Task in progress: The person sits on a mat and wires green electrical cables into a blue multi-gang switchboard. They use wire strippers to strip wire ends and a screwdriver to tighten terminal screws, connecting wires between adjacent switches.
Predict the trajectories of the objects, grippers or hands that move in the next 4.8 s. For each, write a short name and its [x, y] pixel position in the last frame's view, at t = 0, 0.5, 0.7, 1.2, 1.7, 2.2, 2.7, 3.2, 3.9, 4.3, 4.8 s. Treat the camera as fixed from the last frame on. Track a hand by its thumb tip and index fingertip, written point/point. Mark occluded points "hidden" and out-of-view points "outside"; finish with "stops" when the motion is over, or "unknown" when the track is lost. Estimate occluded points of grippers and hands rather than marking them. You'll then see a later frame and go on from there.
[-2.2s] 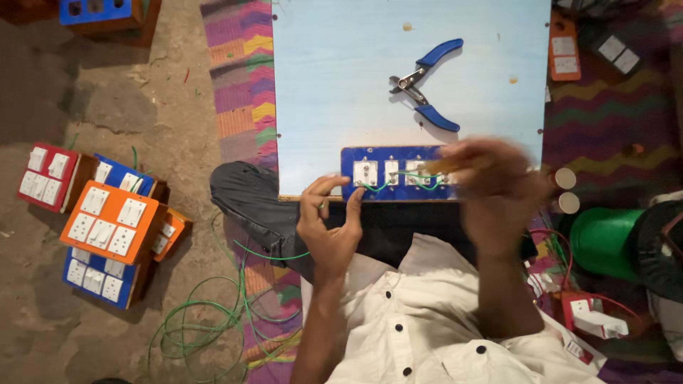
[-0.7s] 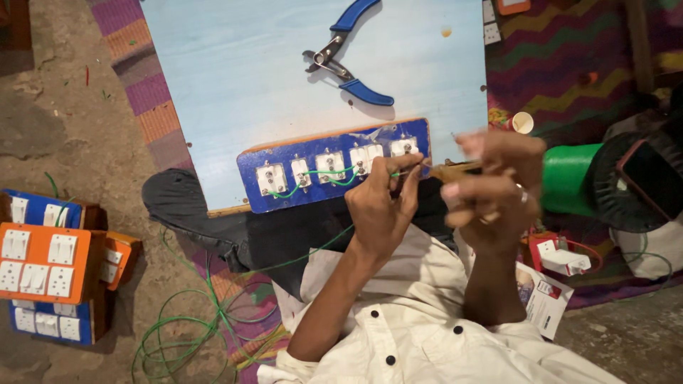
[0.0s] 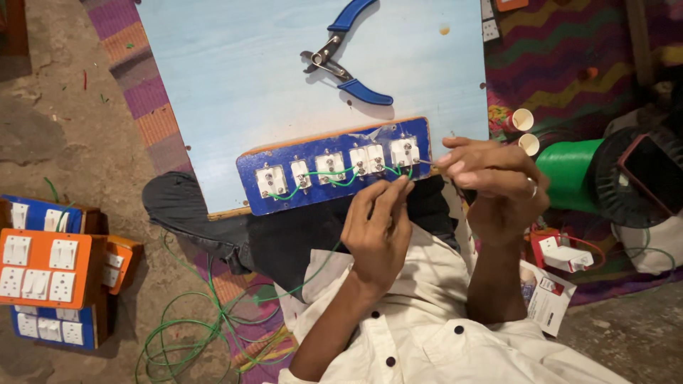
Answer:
blue-handled wire stripper: [331, 60] [331, 60] [331, 60] [331, 60] [331, 60] [331, 60] [331, 60] [458, 57] [352, 220] [350, 234] [361, 253]
yellow-handled screwdriver: [440, 164] [438, 165] [437, 162] [442, 165] [437, 178] [446, 187] [307, 135] stops
long green wire: [337, 245] [337, 242] [344, 256] [343, 222] [334, 225] [333, 225] [343, 227] [384, 179] [334, 185] [334, 195] [257, 247]
left hand: [404, 190]/[400, 177] [402, 194]/[406, 175] [403, 174]/[387, 166] [404, 174]/[404, 155] [397, 189]/[411, 165] [411, 181]/[406, 163] [414, 175]/[407, 164] [401, 216]/[381, 190] [322, 201]/[312, 197] [321, 209]/[315, 204] [331, 215]/[304, 259]
right hand: [475, 181]/[470, 171] [476, 178]/[464, 178] [485, 173]/[469, 169] [475, 170]/[463, 159] [450, 178]/[453, 160] [439, 190]/[473, 167] [320, 124]/[319, 93] [473, 80]/[442, 66] [341, 237]/[340, 218] [343, 245]/[339, 209] [352, 280]/[347, 255]

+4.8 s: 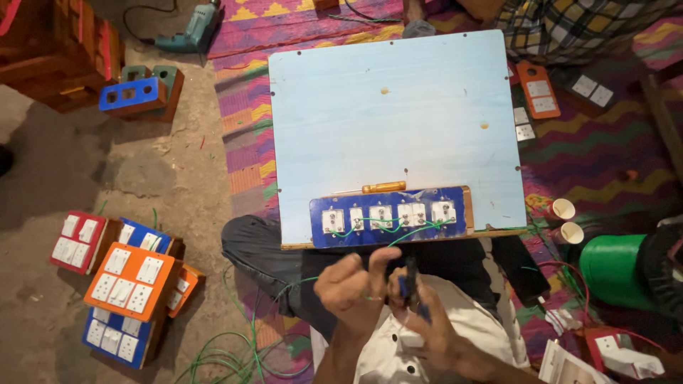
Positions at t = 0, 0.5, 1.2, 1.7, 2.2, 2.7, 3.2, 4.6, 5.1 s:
blue-handled wire stripper: [412, 288] [485, 252] [482, 240] [497, 232] [398, 157] stops
yellow-handled screwdriver: [376, 188] [376, 188] [376, 188] [376, 188] [376, 188] [406, 185] [461, 167] [451, 208] [477, 242]
long green wire: [316, 279] [402, 234] [445, 215] [389, 257] [379, 227] [380, 225] [386, 223] [392, 218] [397, 225]
left hand: [390, 248]/[364, 282] [396, 241]/[386, 248] [439, 214]/[421, 207] [469, 226]/[433, 231] [394, 234]/[373, 239] [382, 229]/[368, 229] [386, 227]/[374, 225] [398, 230]/[384, 222] [399, 224]/[384, 228]
right hand: [399, 319]/[395, 296] [460, 248]/[484, 228] [471, 254]/[481, 214] [479, 242]/[475, 230] [387, 181]/[388, 152] [399, 188]/[405, 181] [442, 170]/[477, 133] [423, 234]/[415, 209] [437, 243]/[445, 231]

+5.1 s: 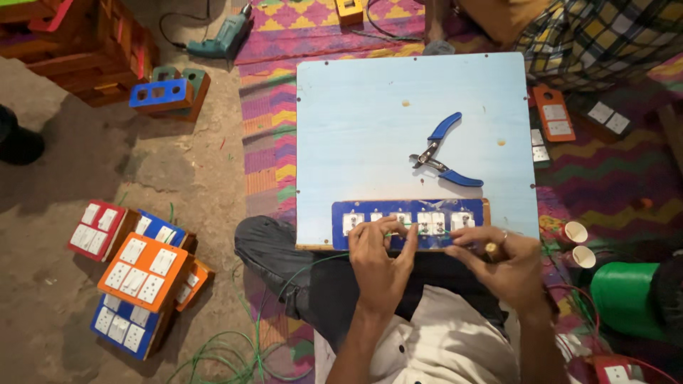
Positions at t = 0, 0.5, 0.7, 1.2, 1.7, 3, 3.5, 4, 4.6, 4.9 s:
yellow-handled screwdriver: [491, 250] [460, 259] [456, 260] [447, 260] [446, 256] [469, 219] [440, 231] [446, 235] [444, 228] [438, 237]
long green wire: [412, 228] [415, 232] [410, 235] [409, 237] [409, 234] [420, 235] [345, 268] stops
left hand: [415, 227]/[399, 230] [387, 263]/[386, 266] [392, 251]/[393, 239] [397, 247]/[394, 239] [395, 255]/[400, 236] [410, 242]/[412, 227] [410, 241]/[406, 228] [401, 251]/[409, 229] stops
right hand: [451, 249]/[460, 237] [426, 239]/[432, 231] [424, 242]/[431, 233] [419, 241]/[424, 229] [419, 237]/[425, 225] [460, 221]/[477, 201] [432, 237]/[449, 225] [422, 245]/[429, 241] [433, 245]/[424, 230] [435, 250]/[426, 239]

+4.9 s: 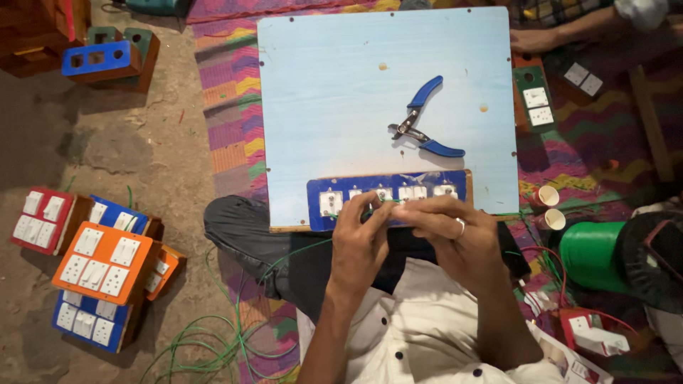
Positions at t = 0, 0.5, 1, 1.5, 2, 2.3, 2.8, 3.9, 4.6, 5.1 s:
blue-handled wire stripper: [414, 125] [414, 125] [414, 125] [414, 125] [441, 88] [528, 144] [351, 243] [403, 251] [435, 218] [438, 183]
yellow-handled screwdriver: [418, 210] [427, 204] [451, 179] [383, 162] stops
long green wire: [324, 241] [325, 237] [385, 210] [313, 234] [313, 234] [340, 225] [331, 221] [343, 226] [393, 207] [374, 203]
left hand: [381, 224]/[390, 204] [379, 227]/[390, 205] [386, 235]/[376, 218] outside [300, 319]/[345, 328] [341, 251]/[328, 240] [319, 238]/[314, 222] [342, 231]/[326, 249] [398, 205]/[365, 211] [403, 231]/[353, 220]
right hand: [415, 224]/[406, 213] [432, 205]/[419, 190] [427, 189]/[451, 170] [390, 134]/[395, 119] [425, 117]/[447, 61] [542, 142]/[510, 161] [350, 256]/[335, 251] [384, 258]/[391, 239] [432, 229]/[444, 191] [428, 190]/[447, 158]

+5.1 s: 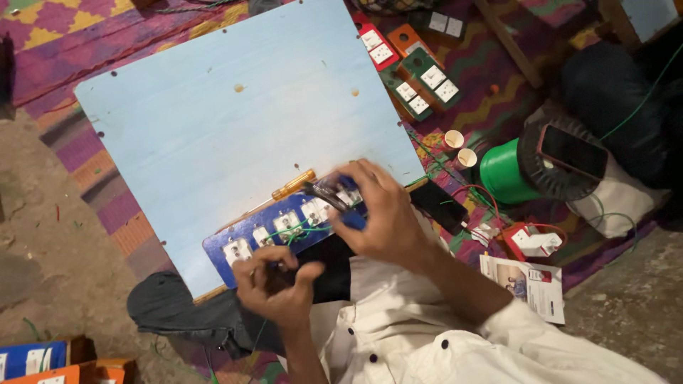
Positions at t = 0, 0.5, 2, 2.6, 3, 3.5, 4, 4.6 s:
blue-handled wire stripper: [337, 199] [299, 157] stops
yellow-handled screwdriver: [285, 191] [294, 196] [323, 263] [318, 259] [314, 259] [305, 257] [301, 263] [295, 265]
long green wire: [290, 239] [291, 249] [278, 251] [267, 256] [265, 254] [267, 250] [268, 254] [262, 257]
blue multi-gang switchboard: [288, 225] [293, 229] [305, 217] stops
left hand: [319, 264]/[270, 269] [258, 261]/[241, 279] [229, 296]/[237, 284] [257, 274]/[246, 270] [258, 275]/[249, 267] [254, 280]/[249, 253] [255, 279]/[256, 258] [251, 288]/[249, 262]
right hand: [329, 212]/[335, 175] [300, 189]/[300, 182] [289, 256]/[289, 248] [281, 253]/[277, 243] [279, 255]/[275, 241] [280, 248]/[282, 238] [283, 252]/[287, 239] [282, 257]/[280, 244]

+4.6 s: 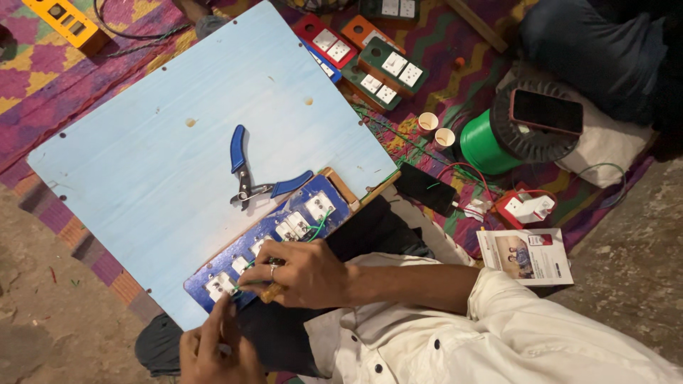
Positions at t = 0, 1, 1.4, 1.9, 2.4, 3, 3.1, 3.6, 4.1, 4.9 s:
yellow-handled screwdriver: [269, 292] [265, 292] [264, 294] [244, 307] [244, 300] [246, 299] [243, 301] [230, 284] [223, 329] [223, 335]
long green wire: [235, 291] [231, 292] [230, 294] [222, 305] [305, 234] [305, 233] [306, 230] [310, 230] [284, 249] [283, 250]
left hand: [232, 324]/[224, 299] [231, 332]/[219, 296] [220, 314]/[215, 307] [217, 301]/[212, 300] [208, 290]/[204, 289] [220, 297]/[214, 297] [217, 307]/[210, 308] [230, 309]/[218, 301] [234, 308]/[217, 305] [234, 306]/[212, 301]
right hand: [249, 291]/[242, 279] [248, 289]/[241, 278] [250, 289]/[240, 279] [241, 298]/[229, 288] [252, 301]/[235, 293] [251, 298]/[237, 288] [245, 299]/[232, 289] [234, 313]/[212, 267] [212, 334]/[198, 325] [207, 339]/[180, 343]

